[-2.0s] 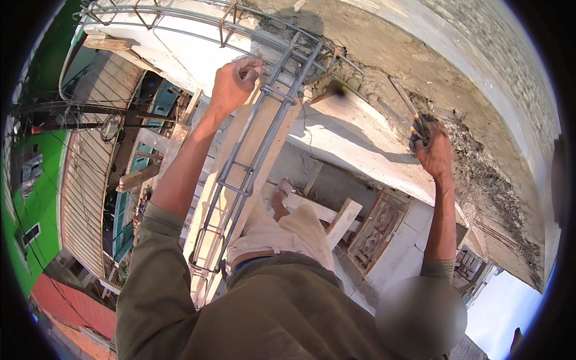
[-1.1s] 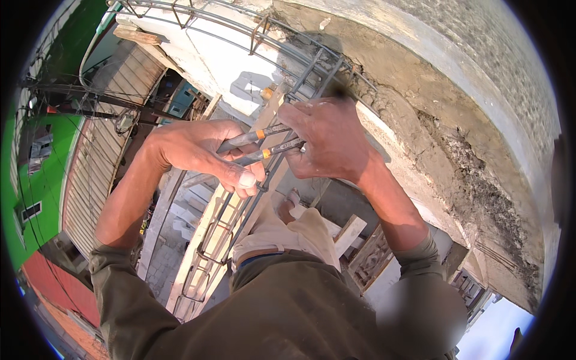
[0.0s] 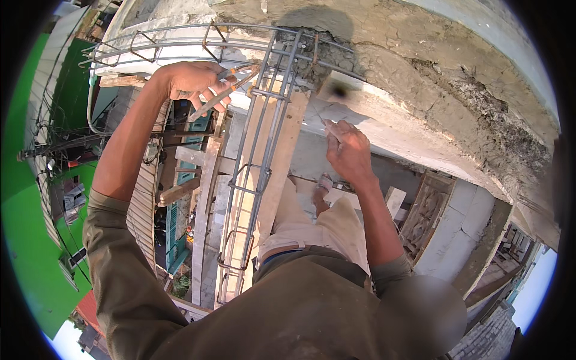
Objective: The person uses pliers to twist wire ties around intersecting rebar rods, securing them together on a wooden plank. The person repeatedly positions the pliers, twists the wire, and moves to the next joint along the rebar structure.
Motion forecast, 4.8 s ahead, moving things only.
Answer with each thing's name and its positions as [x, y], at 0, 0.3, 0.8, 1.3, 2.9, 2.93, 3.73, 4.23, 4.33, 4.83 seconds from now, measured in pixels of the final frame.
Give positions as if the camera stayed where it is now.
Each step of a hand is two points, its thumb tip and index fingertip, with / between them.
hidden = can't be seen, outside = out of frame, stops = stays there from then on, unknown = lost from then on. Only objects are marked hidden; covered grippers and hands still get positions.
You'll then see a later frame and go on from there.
metal pincer pliers with orange bands: [227, 86] [234, 86] [232, 94] [194, 102] [223, 75] [222, 75] [226, 80] [239, 68] [242, 68] [243, 71]
long thin tie wire: [324, 123] [325, 120] [310, 130] [311, 129] [316, 127] [316, 126] [305, 118] [315, 122] [315, 123] [321, 121]
left hand: [229, 84]/[232, 83] [240, 77]/[243, 82] [223, 86]/[229, 87] [191, 108]/[194, 107] [198, 93]/[214, 83] [196, 95]/[213, 84] [201, 99]/[209, 77] [215, 90]/[226, 79] [215, 89]/[227, 79] [217, 93]/[231, 65]
right hand: [333, 139]/[325, 123] [339, 141]/[329, 121] [348, 136]/[339, 123] [352, 129]/[347, 121] [360, 132]/[354, 123] [359, 132]/[354, 123] [343, 139]/[336, 126] [337, 148]/[330, 129] [337, 149]/[329, 129] [328, 156]/[323, 135]

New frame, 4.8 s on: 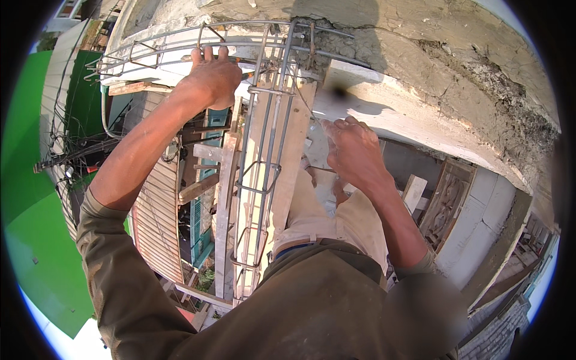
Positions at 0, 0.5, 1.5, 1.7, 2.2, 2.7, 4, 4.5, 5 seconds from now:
metal pincer pliers with orange bands: [242, 69] [238, 70] [225, 68] [228, 72] [242, 90] [242, 89] [243, 65] [235, 67] [208, 72]
long thin tie wire: [319, 117] [327, 126] [349, 131] [333, 135] [316, 140] [314, 144] hidden hidden hidden
left hand: [217, 95]/[230, 65] [216, 93]/[227, 64] [208, 74]/[210, 70] [214, 78]/[215, 71] [228, 96]/[226, 96] [228, 97]/[226, 95] [239, 89]/[244, 75] [216, 88]/[222, 77] [176, 59]/[203, 68]
right hand: [336, 150]/[330, 128] [323, 152]/[315, 129] [344, 153]/[338, 134] [338, 159]/[331, 139] [333, 160]/[324, 142] [331, 157]/[323, 140] [232, 80]/[222, 70] [224, 81]/[226, 73] [223, 86]/[221, 74]

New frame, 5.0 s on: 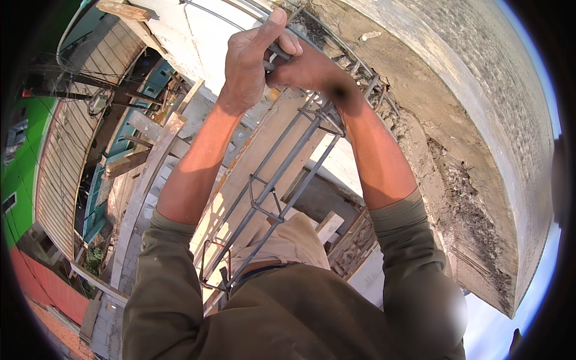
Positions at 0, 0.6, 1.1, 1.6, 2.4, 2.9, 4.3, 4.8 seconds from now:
metal pincer pliers with orange bands: [275, 58] [255, 56] [262, 57] [263, 60] hidden hidden hidden [279, 55]
left hand: [281, 21]/[285, 52] [240, 10]/[245, 36] [224, 22]/[230, 44] [222, 15]/[248, 35] [211, 16]/[238, 23] outside/[262, 31] [247, 8]/[274, 31] [249, 7]/[272, 27]
right hand: [269, 79]/[268, 63] [254, 80]/[262, 71] [259, 79]/[270, 69] [256, 81]/[260, 74] [250, 75]/[261, 60] [267, 75]/[265, 71] [264, 71]/[264, 61] [263, 74]/[270, 66]

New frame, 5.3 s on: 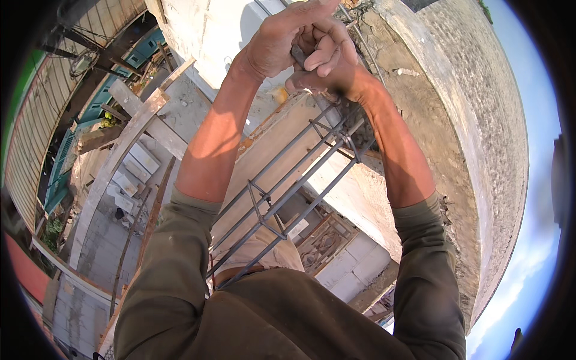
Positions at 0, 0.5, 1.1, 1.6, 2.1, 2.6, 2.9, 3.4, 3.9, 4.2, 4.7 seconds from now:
metal pincer pliers with orange bands: [301, 59] [322, 76] [312, 65] [306, 51] [280, 71] [284, 63] [281, 64] [281, 49] [276, 42] [280, 30] [286, 74]
left hand: outside/[338, 49] outside/[332, 35] [328, 8]/[341, 40] outside/[295, 22] [264, 89]/[282, 62] [264, 65]/[267, 59] [259, 83]/[249, 65] [262, 57]/[268, 38] [250, 58]/[238, 48] [248, 52]/[242, 32] [273, 98]/[259, 83]
right hand: [287, 86]/[294, 75] [297, 84]/[305, 72] [295, 85]/[303, 82] [276, 75]/[288, 71] [270, 89]/[271, 86] [273, 93]/[280, 77] [277, 87]/[282, 78] [279, 78]/[280, 70] [283, 67]/[275, 61] [287, 60]/[283, 52] [371, 164]/[379, 155]

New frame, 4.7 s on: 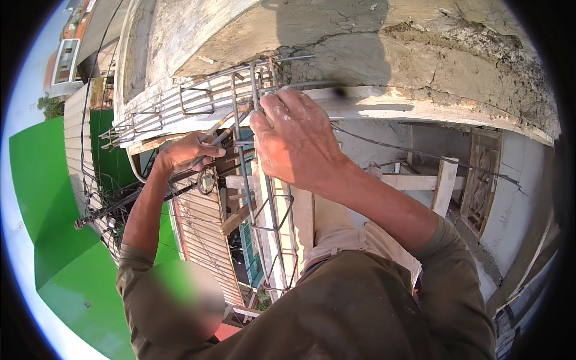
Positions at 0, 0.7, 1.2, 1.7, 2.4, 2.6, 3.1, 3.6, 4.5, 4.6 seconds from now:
metal pincer pliers with orange bands: [219, 134] [226, 134] [193, 172] [208, 184] [207, 172] [189, 158] [201, 148] [205, 146] [251, 126] [252, 124]
long thin tie wire: [392, 147] [329, 135] [314, 140] [352, 145] [332, 141] [354, 141] [284, 146] [316, 127] [322, 143] [322, 142]
left hand: [223, 155]/[218, 152] [222, 158]/[214, 156] [197, 191]/[185, 183] [207, 197]/[196, 194] [201, 169]/[191, 162] [188, 169]/[177, 166] [197, 154]/[184, 153] [204, 150]/[191, 146] [240, 131]/[241, 123] [241, 129]/[243, 121]
right hand: [263, 138]/[262, 124] [335, 156]/[336, 150] [330, 148]/[326, 141] [371, 149]/[362, 142] [351, 146]/[346, 139] [363, 148]/[360, 142] [303, 137]/[304, 138] [318, 134]/[317, 126] [320, 131]/[322, 138] [320, 132]/[322, 139]

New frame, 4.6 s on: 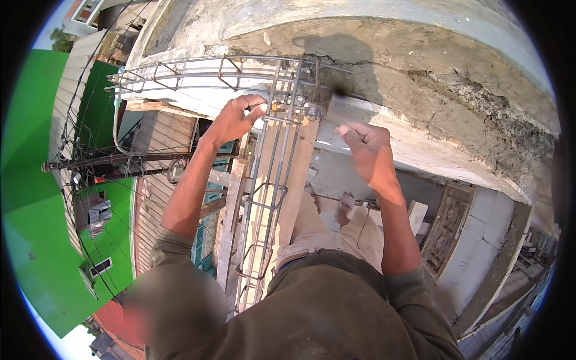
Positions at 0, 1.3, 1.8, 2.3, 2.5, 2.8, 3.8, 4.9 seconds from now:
metal pincer pliers with orange bands: [273, 109] [343, 106] [376, 159] [377, 174] [378, 171] [380, 167] [367, 176] [364, 221]
long thin tie wire: [347, 131] [445, 89] [417, 122] [407, 138] [408, 137] [403, 138] [397, 160] [383, 214]
left hand: [263, 110]/[264, 104] [342, 99]/[339, 112] [376, 152]/[378, 163] [389, 163]/[383, 179] [388, 168]/[378, 178] [381, 171]/[370, 172] [367, 182]/[359, 188] [360, 229]/[355, 226]
right hand: [342, 128]/[338, 136] [443, 91]/[428, 87] [429, 138]/[428, 118] [412, 149]/[418, 135] [411, 149]/[417, 138] [408, 144]/[414, 142] [397, 159]/[395, 168] [383, 209]/[380, 215]

